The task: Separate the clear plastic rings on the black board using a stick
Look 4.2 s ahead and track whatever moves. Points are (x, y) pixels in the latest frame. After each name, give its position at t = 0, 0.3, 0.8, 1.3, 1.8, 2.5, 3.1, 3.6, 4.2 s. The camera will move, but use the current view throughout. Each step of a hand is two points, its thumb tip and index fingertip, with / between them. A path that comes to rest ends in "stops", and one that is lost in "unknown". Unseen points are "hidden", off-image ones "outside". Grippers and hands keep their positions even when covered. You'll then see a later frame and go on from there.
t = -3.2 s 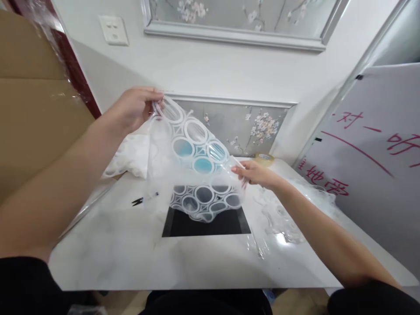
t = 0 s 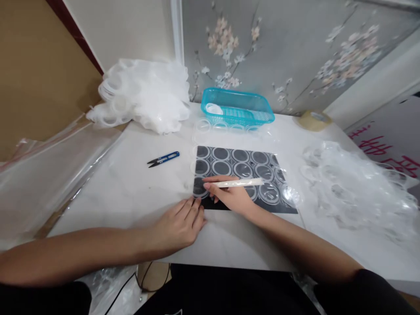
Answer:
white stick with dark tip: (236, 183) (233, 183) (232, 208) (291, 133) (253, 184) (240, 223) (286, 190) (282, 190) (276, 200)
left hand: (204, 218)/(203, 208) (207, 221)/(203, 208) (207, 221)/(202, 205) (206, 221)/(203, 208) (215, 241)/(219, 212) (215, 243)/(221, 209) (248, 240)/(249, 213) (255, 228)/(250, 208) (254, 226)/(248, 206)
right hand: (204, 186)/(204, 186) (204, 191)/(203, 193) (203, 202)/(200, 201) (250, 134)/(243, 138) (227, 191)/(221, 192) (225, 201)/(215, 195) (255, 191)/(247, 191) (254, 192)/(247, 191) (254, 198)/(245, 197)

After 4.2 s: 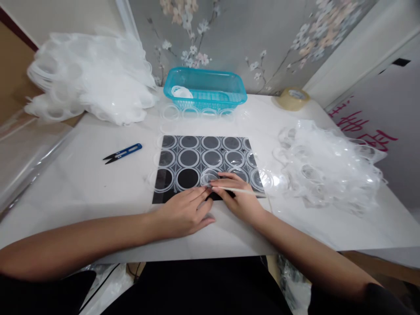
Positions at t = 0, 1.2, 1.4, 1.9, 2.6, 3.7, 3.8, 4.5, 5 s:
white stick with dark tip: (238, 191) (271, 179) (269, 179) (270, 181) (344, 166) (298, 182) (298, 182) (333, 150) (363, 150)
left hand: (215, 219)/(212, 198) (236, 213)/(233, 197) (236, 213)/(233, 197) (236, 212)/(233, 198) (233, 212)/(234, 198) (259, 210)/(257, 193) (259, 209)/(257, 191) (256, 211)/(258, 191) (223, 222)/(234, 215)
right hand: (215, 191)/(208, 190) (243, 181)/(236, 181) (244, 181)/(235, 180) (243, 182)/(236, 181) (303, 150)/(292, 146) (269, 179)/(261, 178) (269, 179)/(260, 179) (322, 141)/(310, 133) (320, 146)/(313, 144)

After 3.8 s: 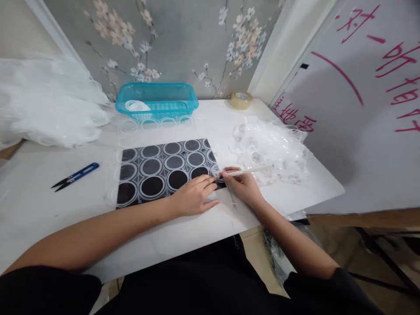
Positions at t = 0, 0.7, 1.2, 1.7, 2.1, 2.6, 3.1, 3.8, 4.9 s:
clear plastic sheet of rings: (167, 158) (166, 158) (164, 161) (163, 166) (160, 168) (159, 168) stops
white stick with dark tip: (245, 171) (264, 140) (279, 137) (148, 182) (149, 188) (152, 188) (174, 182) (174, 188) (176, 216)
left hand: (220, 202)/(217, 187) (218, 204)/(218, 187) (189, 223)/(199, 213) (152, 237)/(149, 220) (154, 237)/(148, 218) (155, 237)/(149, 217) (154, 237)/(152, 218) (155, 237)/(155, 217) (156, 237)/(155, 215)
right hand: (223, 174)/(219, 175) (255, 135)/(248, 130) (253, 139)/(251, 139) (124, 203)/(123, 206) (126, 207)/(123, 209) (129, 181)/(117, 184) (150, 191)/(148, 192) (149, 201)/(147, 200) (152, 212)/(144, 211)

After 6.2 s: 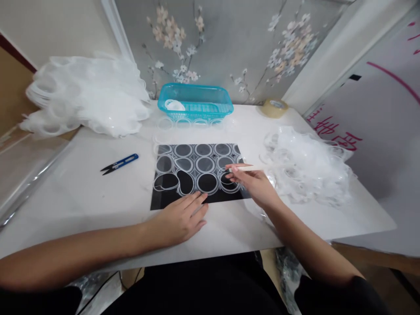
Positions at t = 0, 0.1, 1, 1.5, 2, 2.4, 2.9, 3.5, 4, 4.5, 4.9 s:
clear plastic sheet of rings: (199, 159) (200, 159) (199, 159) (199, 159) (199, 159) (199, 159) (199, 158) (199, 161) (196, 160) (216, 155) (216, 155)
white stick with dark tip: (253, 168) (260, 165) (254, 167) (259, 161) (222, 194) (225, 190) (230, 175) (231, 191) (300, 154) (297, 165) (317, 182)
bunch of separated clear plastic rings: (231, 178) (234, 176) (233, 174) (250, 174) (205, 204) (203, 196) (216, 188) (228, 180) (248, 179) (272, 178) (270, 191)
left hand: (207, 221)/(208, 206) (208, 218)/(210, 204) (233, 170)/(234, 169) (200, 208)/(203, 199) (210, 206)/(212, 205) (199, 187)/(200, 190) (204, 214)/(204, 202) (205, 215)/(206, 202) (203, 217)/(204, 204) (216, 216)/(221, 203) (266, 189)/(266, 174)
right hand: (234, 166)/(230, 166) (234, 166)/(229, 166) (241, 169)/(233, 173) (261, 156)/(256, 156) (214, 210)/(206, 217) (212, 205)/(206, 209) (211, 182)/(209, 180) (209, 194)/(204, 196) (268, 145)/(264, 147) (305, 153)/(283, 153) (336, 174)/(333, 195)

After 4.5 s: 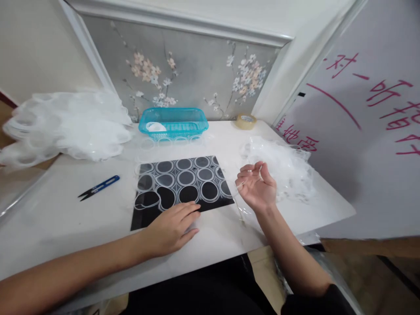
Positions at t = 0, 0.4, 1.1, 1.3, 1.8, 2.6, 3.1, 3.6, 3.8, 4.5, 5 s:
white stick with dark tip: (258, 171) (262, 184) (301, 227) (315, 243) (272, 195) (268, 194) (268, 199) (279, 212) (292, 239) (283, 218) (271, 181)
bunch of separated clear plastic rings: (241, 186) (232, 197) (236, 227) (238, 239) (223, 202) (222, 193) (220, 202) (219, 201) (219, 216) (210, 196) (234, 187)
left hand: (197, 229)/(201, 215) (230, 195)/(232, 182) (218, 233)/(221, 198) (218, 244)/(223, 207) (211, 202)/(212, 179) (206, 203)/(198, 183) (205, 210)/(200, 187) (198, 203)/(194, 182) (198, 208)/(194, 182) (189, 200)/(184, 177) (206, 190)/(201, 171)
right hand: (263, 161)/(246, 163) (275, 176)/(271, 193) (298, 301)/(286, 309) outside (267, 178)/(247, 201) (271, 182)/(273, 184) (272, 186)/(275, 186) (286, 194)/(288, 198) (299, 217)/(306, 228) (292, 199)/(295, 207) (281, 171)/(279, 172)

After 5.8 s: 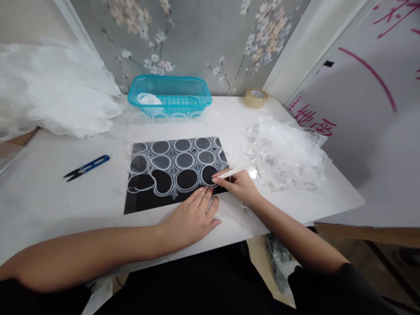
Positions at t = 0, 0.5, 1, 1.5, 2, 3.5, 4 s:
white stick with dark tip: (234, 171) (235, 172) (230, 201) (260, 143) (252, 146) (281, 157) (260, 167)
bunch of separated clear plastic rings: hidden hidden (214, 177) (216, 168) (219, 157) (256, 164) hidden
left hand: (220, 221)/(223, 202) (221, 221)/(216, 198) (221, 221)/(215, 198) (215, 219)/(213, 198) (206, 161)/(206, 149) (237, 180)/(240, 166) (222, 182)/(219, 182)
right hand: (213, 180)/(212, 179) (214, 180)/(213, 179) (213, 191)/(203, 186) (237, 140)/(230, 144) (224, 150)/(216, 152) (264, 152)/(252, 153) (239, 170)/(233, 169)

